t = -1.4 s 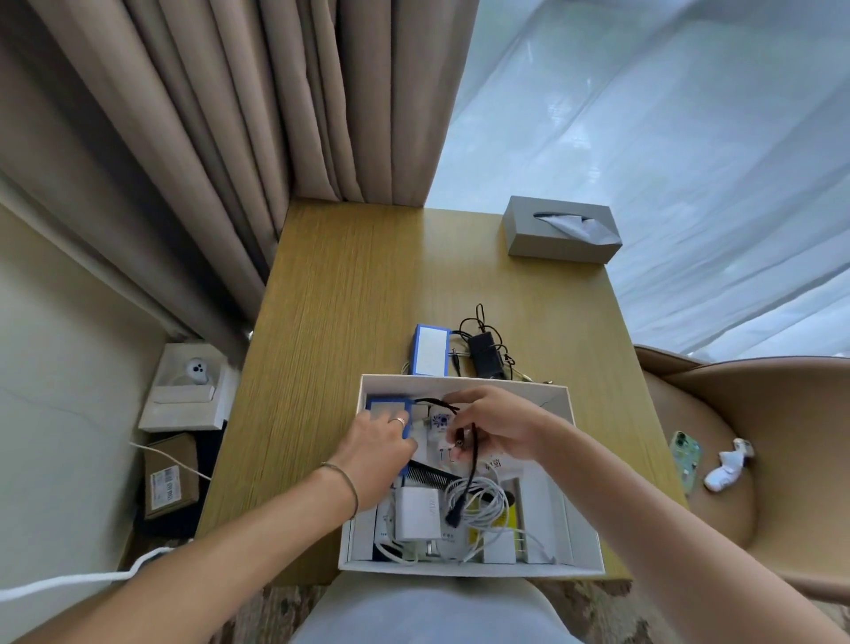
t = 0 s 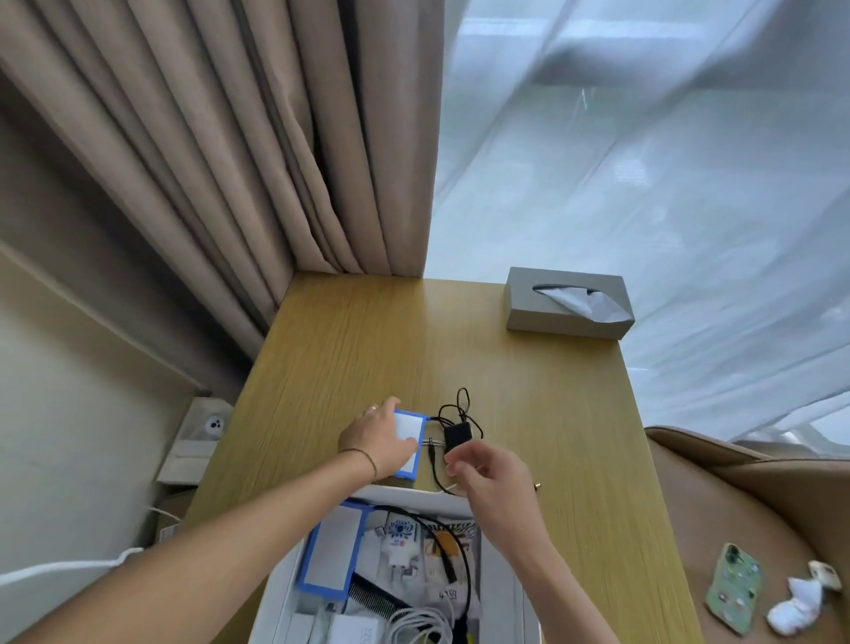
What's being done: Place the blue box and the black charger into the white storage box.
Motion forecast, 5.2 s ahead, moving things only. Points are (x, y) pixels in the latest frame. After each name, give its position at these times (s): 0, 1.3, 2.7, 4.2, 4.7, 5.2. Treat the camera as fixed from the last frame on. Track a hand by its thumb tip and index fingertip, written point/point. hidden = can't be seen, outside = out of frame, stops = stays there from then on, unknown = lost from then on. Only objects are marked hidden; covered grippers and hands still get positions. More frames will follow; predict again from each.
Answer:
blue box with black cable: (405, 442) (388, 431) outside outside stops
white cable: hidden (427, 449) (427, 449) (427, 449) (427, 449) (401, 430)
left hand: (411, 436)/(398, 401) (409, 411)/(376, 413) (361, 515)/(373, 517) (425, 555)/(425, 546) (373, 426)/(379, 436) (379, 436)/(374, 433)
right hand: (460, 466)/(442, 466) (389, 470)/(400, 445) outside/(440, 609) (452, 572)/(436, 568) (438, 450)/(417, 445) (441, 449)/(422, 444)

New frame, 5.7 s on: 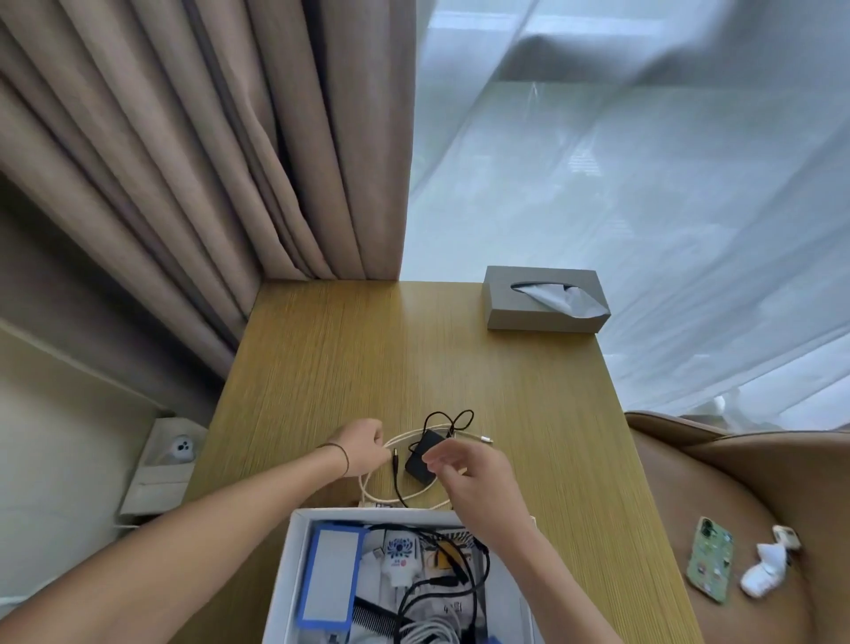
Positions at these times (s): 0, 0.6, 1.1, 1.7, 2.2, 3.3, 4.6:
white cable: (392, 451) (363, 474) (370, 441) (337, 386) (241, 399) (252, 581) outside
left hand: (386, 451)/(382, 451) (397, 426)/(390, 451) (404, 374)/(396, 412) (308, 291)/(344, 325) (195, 261)/(241, 282) (272, 445)/(260, 511) (453, 594)/(437, 567)
right hand: (440, 458)/(421, 457) (441, 425)/(422, 425) (386, 416)/(389, 379) (361, 438)/(354, 391) (423, 438)/(408, 479) (428, 569)/(426, 579) (474, 519)/(453, 508)

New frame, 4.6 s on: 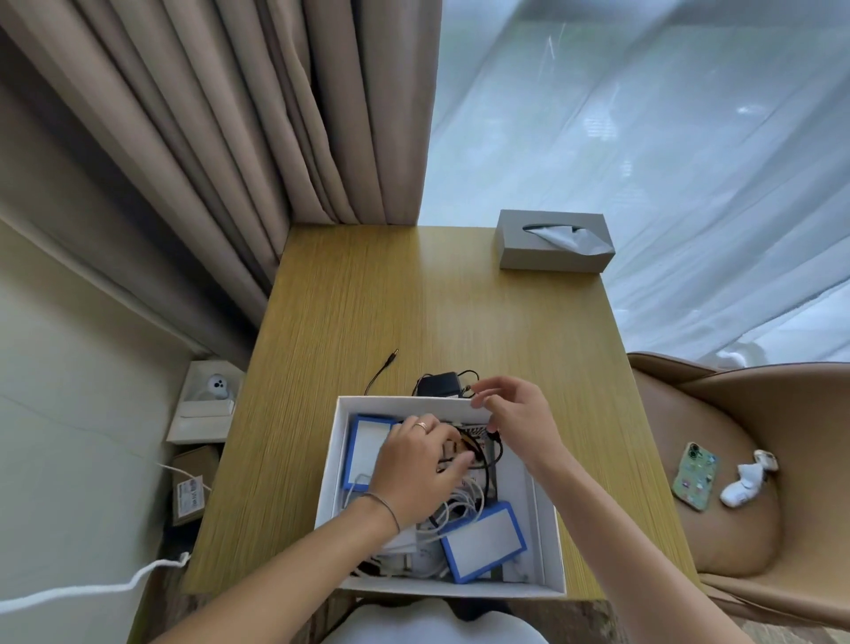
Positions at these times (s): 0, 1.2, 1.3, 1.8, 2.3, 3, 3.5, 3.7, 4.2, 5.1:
black charger: (438, 385) (434, 343) (437, 324) (417, 279) (325, 236) (299, 235) (427, 302) (374, 180) (412, 346) (400, 270)
white cable: (425, 511) (405, 445) stops
left hand: (473, 451)/(459, 439) (389, 333)/(403, 333) (388, 324)/(404, 325) (421, 268)/(432, 277) (300, 226)/(364, 249) (345, 256)/(292, 231) (420, 338)/(427, 296) (376, 223)/(363, 189) (401, 349)/(424, 317) (392, 296)/(398, 258)
right hand: (489, 402)/(472, 393) (447, 367)/(443, 349) (448, 356)/(440, 338) (426, 357)/(402, 302) (432, 384)/(406, 377) (512, 354)/(521, 380) (488, 253)/(483, 277) (432, 329)/(433, 358) (452, 291)/(450, 321) (410, 331)/(391, 363)

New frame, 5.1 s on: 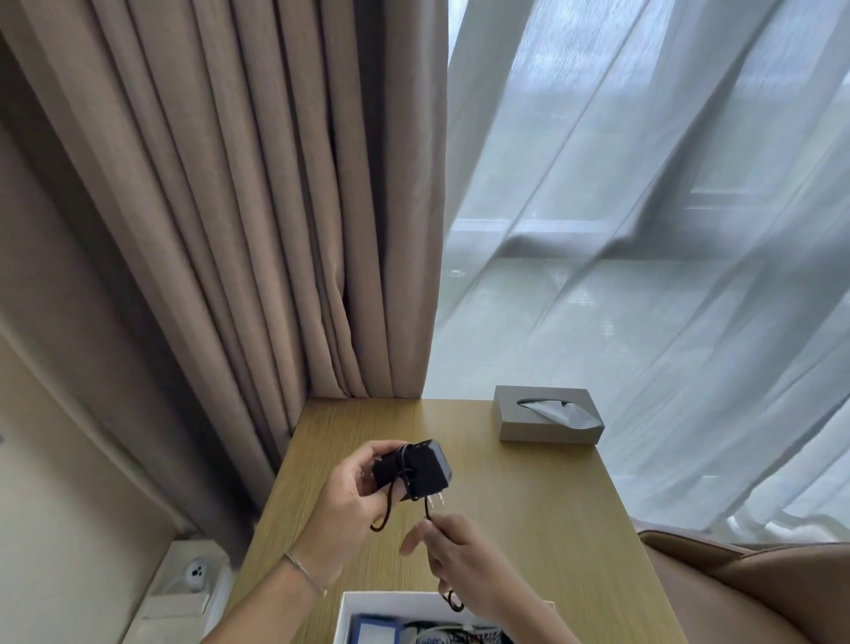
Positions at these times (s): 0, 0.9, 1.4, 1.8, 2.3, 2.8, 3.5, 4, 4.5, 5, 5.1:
black charger: (414, 470) (422, 558) (411, 499) (399, 522) (452, 639) (434, 597) outside outside (450, 627) stops
left hand: (404, 485)/(410, 452) (403, 557)/(437, 523) (398, 513)/(408, 478) (392, 529)/(395, 498) (432, 632)/(451, 601) (424, 607)/(418, 586) outside/(336, 606) (334, 634)/(332, 616) stops
right hand: (419, 519)/(402, 553) (433, 488)/(444, 520) (442, 527)/(424, 548) (428, 591)/(415, 620) (465, 575)/(467, 589) (448, 636)/(445, 594) (471, 642)/(476, 643) (485, 641)/outside (422, 555)/(417, 562) (413, 582)/(413, 584) (409, 586)/(414, 584)

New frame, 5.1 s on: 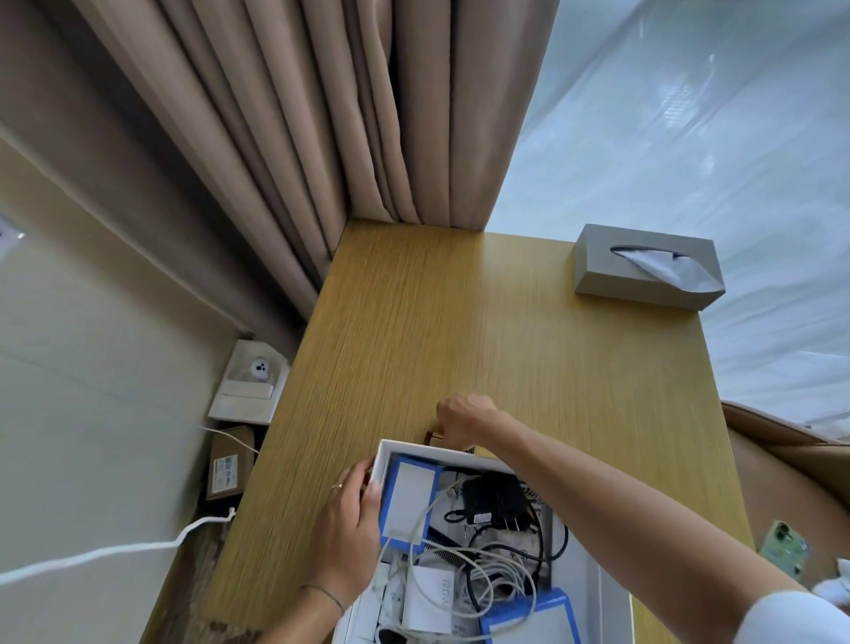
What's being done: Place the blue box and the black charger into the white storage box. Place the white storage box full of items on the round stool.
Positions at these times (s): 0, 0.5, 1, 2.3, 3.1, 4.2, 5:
white storage box: (485, 555) (485, 555) (485, 555) (477, 560) (503, 551) outside hidden
small brown bottle: (446, 441) (444, 427) (540, 546) (581, 559) stops
left hand: (373, 477)/(372, 452) (374, 477)/(370, 454) (371, 476)/(372, 456) (367, 513)/(353, 555) (396, 465)/(365, 493) outside unknown
right hand: (452, 432)/(458, 431) (440, 422)/(448, 423) (534, 527)/(552, 550) (612, 560)/(633, 615) (654, 598)/outside outside unknown

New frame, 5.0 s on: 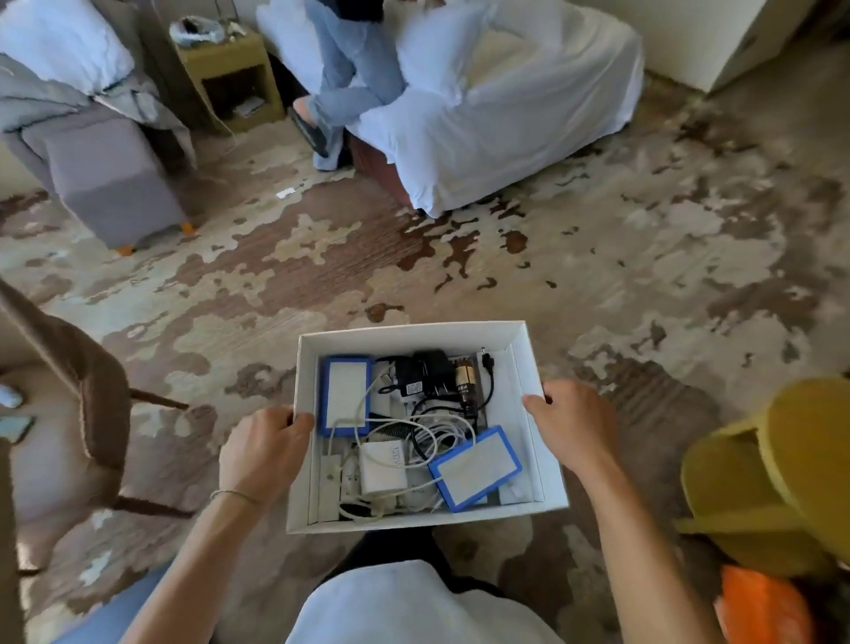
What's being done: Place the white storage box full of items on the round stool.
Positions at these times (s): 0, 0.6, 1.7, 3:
white storage box: (422, 425) (627, 390) outside outside
left hand: (303, 414)/(289, 451) (532, 331)/(514, 353) outside outside
right hand: (529, 398)/(556, 420) (737, 419)/(766, 451) outside outside

